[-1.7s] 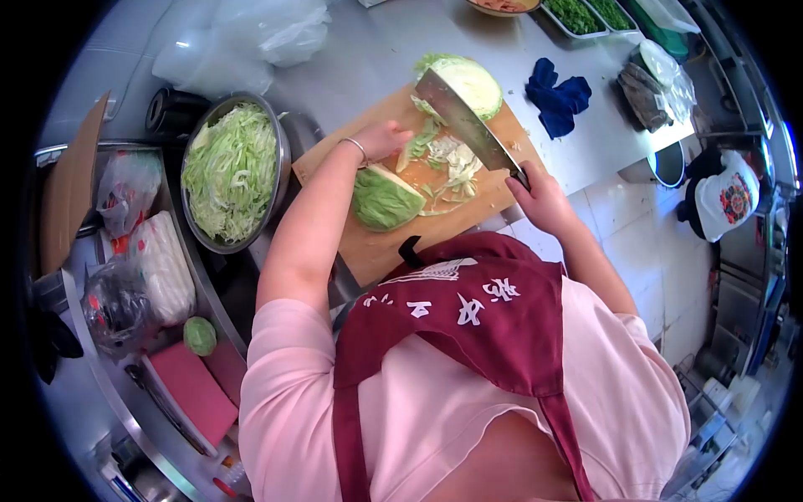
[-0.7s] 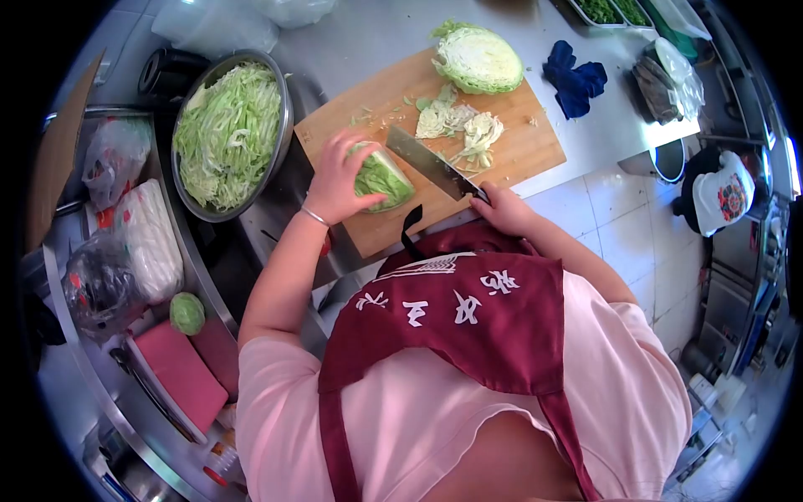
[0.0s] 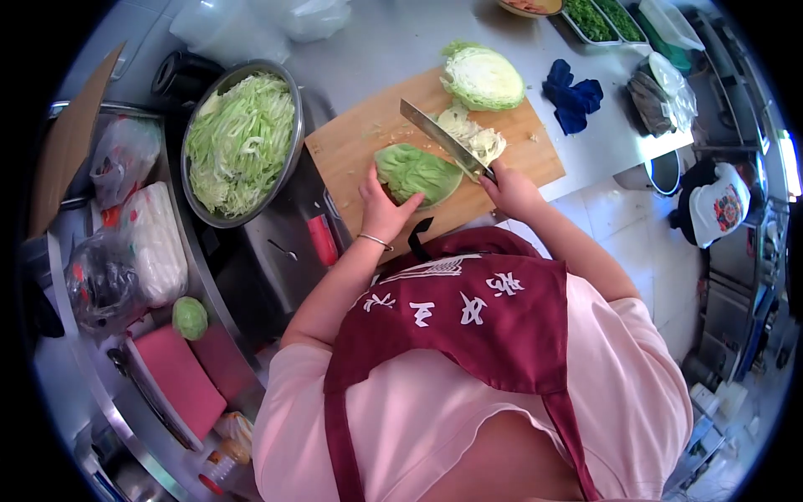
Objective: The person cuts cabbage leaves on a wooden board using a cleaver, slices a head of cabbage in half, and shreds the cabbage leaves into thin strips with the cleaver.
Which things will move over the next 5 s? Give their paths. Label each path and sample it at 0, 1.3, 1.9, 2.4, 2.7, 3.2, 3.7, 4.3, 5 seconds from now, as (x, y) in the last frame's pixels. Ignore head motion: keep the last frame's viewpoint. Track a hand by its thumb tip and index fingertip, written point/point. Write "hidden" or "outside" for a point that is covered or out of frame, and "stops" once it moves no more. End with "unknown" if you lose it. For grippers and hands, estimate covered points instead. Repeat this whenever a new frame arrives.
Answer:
cleaver: (443, 138) (423, 147) (427, 145) (425, 147) (430, 138) (430, 150) (434, 135) (429, 153) (423, 141)
left hand: (420, 199)/(371, 164) (433, 177)/(433, 168) (429, 171)/(428, 163) (430, 170)/(430, 162) (428, 171)/(427, 162) (428, 171)/(427, 163) (426, 172)/(426, 164) stops
right hand: (480, 180)/(495, 178) (465, 181)/(480, 178) (482, 191)/(499, 186) (465, 180)/(480, 177) (474, 180)/(491, 177) (483, 195)/(499, 192) (469, 175)/(483, 173) (481, 197)/(498, 193) (470, 186)/(488, 181)

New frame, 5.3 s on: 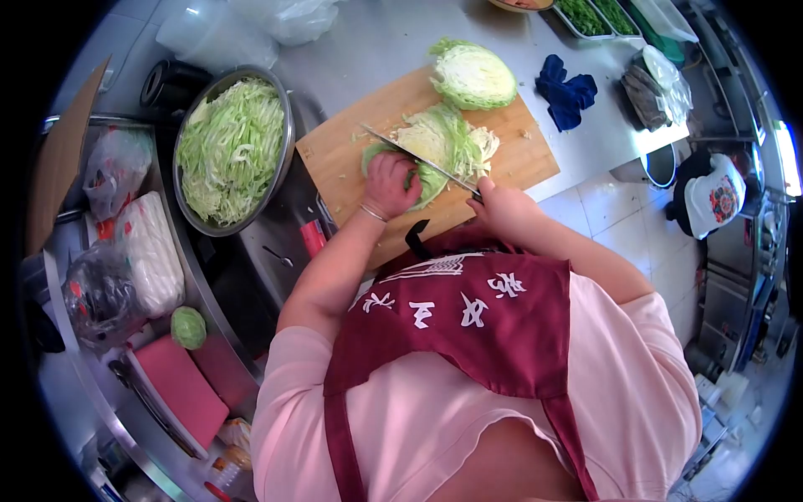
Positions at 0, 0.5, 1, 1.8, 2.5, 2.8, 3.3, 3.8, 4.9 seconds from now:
cleaver: (417, 157) (417, 151) (411, 153) (415, 148) (418, 160) (413, 161) (408, 153) (409, 159) (448, 159)
left hand: (414, 177)/(411, 167) (416, 177)/(413, 166) (414, 176)/(409, 167) (415, 177)/(411, 167) (410, 176)/(407, 167) (411, 176)/(408, 166) (410, 182)/(405, 171) (411, 180)/(406, 169) (438, 151)/(441, 122)
right hand: (470, 202)/(488, 196) (455, 185)/(471, 182) (462, 197)/(481, 191) (452, 182)/(466, 178) (469, 206)/(486, 199) (450, 195)/(466, 191) (458, 197)/(476, 191) (453, 201)/(470, 196) (476, 190)/(490, 183)

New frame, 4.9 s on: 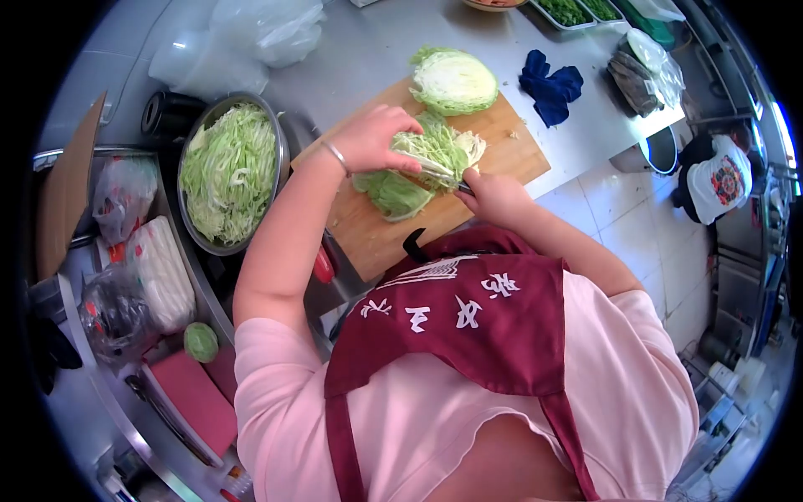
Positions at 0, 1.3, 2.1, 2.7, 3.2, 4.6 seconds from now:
cleaver: (429, 167) (409, 181) (411, 179) (439, 174) (425, 168) (410, 162)
bunch of shredded cabbage: (433, 148) (443, 157) (455, 153) (336, 103) (214, 159) (204, 168)
left hand: (414, 161)/(416, 132) (405, 168)/(462, 135) (427, 152)/(456, 129) (312, 131)/(320, 83) (207, 170)/(190, 139) (400, 214)/(380, 170)
right hand: (459, 195)/(473, 186) (469, 209)/(475, 196) (473, 210)/(484, 198) (483, 202)/(494, 190) (478, 197)/(489, 186) (457, 194)/(470, 187)

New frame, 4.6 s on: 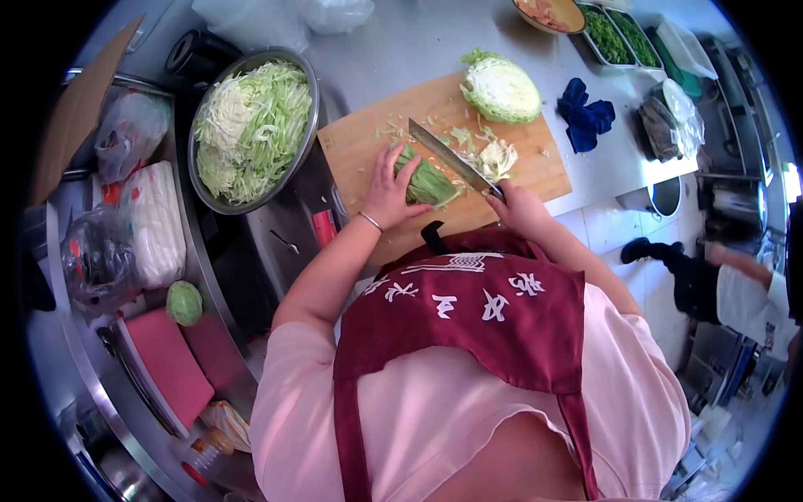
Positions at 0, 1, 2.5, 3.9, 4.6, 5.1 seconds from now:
cleaver: (449, 157) (436, 148) (428, 160) (454, 177) (425, 160) (429, 165)
left hand: (427, 206)/(420, 158) (429, 201)/(415, 164) (434, 191)/(428, 173) (429, 191)/(425, 176) stops
right hand: (490, 198)/(502, 193) (483, 192)/(497, 187) (476, 205)/(493, 200) (489, 218)/(505, 215) (475, 211)/(482, 201) (475, 214)/(479, 204)

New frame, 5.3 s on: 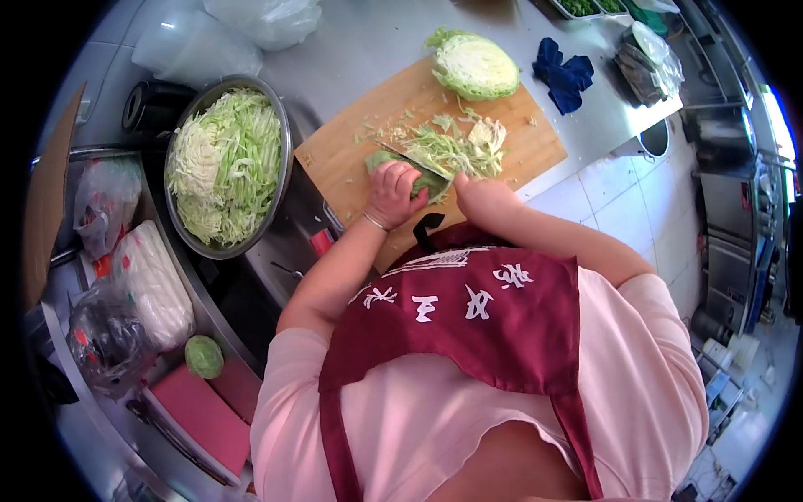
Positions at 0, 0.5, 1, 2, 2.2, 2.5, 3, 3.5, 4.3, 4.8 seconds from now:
cleaver: (417, 159) (408, 156) (414, 160) (412, 153) (406, 161) (413, 167) (404, 161) (423, 152) (424, 133) (406, 144)
right hand: (466, 198)/(469, 189) (471, 194)/(479, 190) (480, 201)/(487, 196) (471, 194)/(479, 189) (468, 203)/(476, 199) (473, 210)/(479, 204) (456, 202)/(455, 193) (463, 187)/(469, 184) (462, 168)/(470, 166) (460, 182)/(468, 178)

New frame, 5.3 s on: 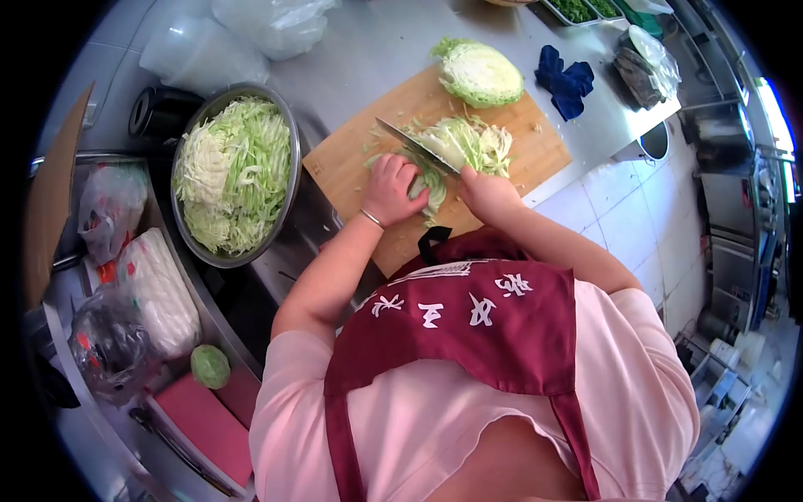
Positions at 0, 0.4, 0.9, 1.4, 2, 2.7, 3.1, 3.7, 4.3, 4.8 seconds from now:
cleaver: (418, 147) (412, 160) (415, 163) (410, 152) (409, 155) (409, 154) (404, 168) (406, 162) (397, 170) (402, 169)
green cabbage wedge: (419, 181) (420, 184) (419, 183) (415, 187) (413, 186) (411, 185) (409, 190) (408, 192) stops
left hand: (425, 190)/(417, 174) (424, 189)/(414, 172) (423, 189)/(412, 172) (420, 191)/(408, 174) (419, 195)/(405, 176) (417, 197)/(402, 178) (416, 198)/(401, 180) (414, 200)/(398, 183) stops
right hand: (466, 190)/(471, 184) (463, 197)/(463, 188) (469, 201)/(472, 192) (464, 193)/(472, 187) (459, 192)/(466, 187) (458, 194)/(465, 188) (466, 205)/(466, 197) (460, 198)/(468, 193) (455, 210)/(454, 201) (459, 203)/(465, 198)

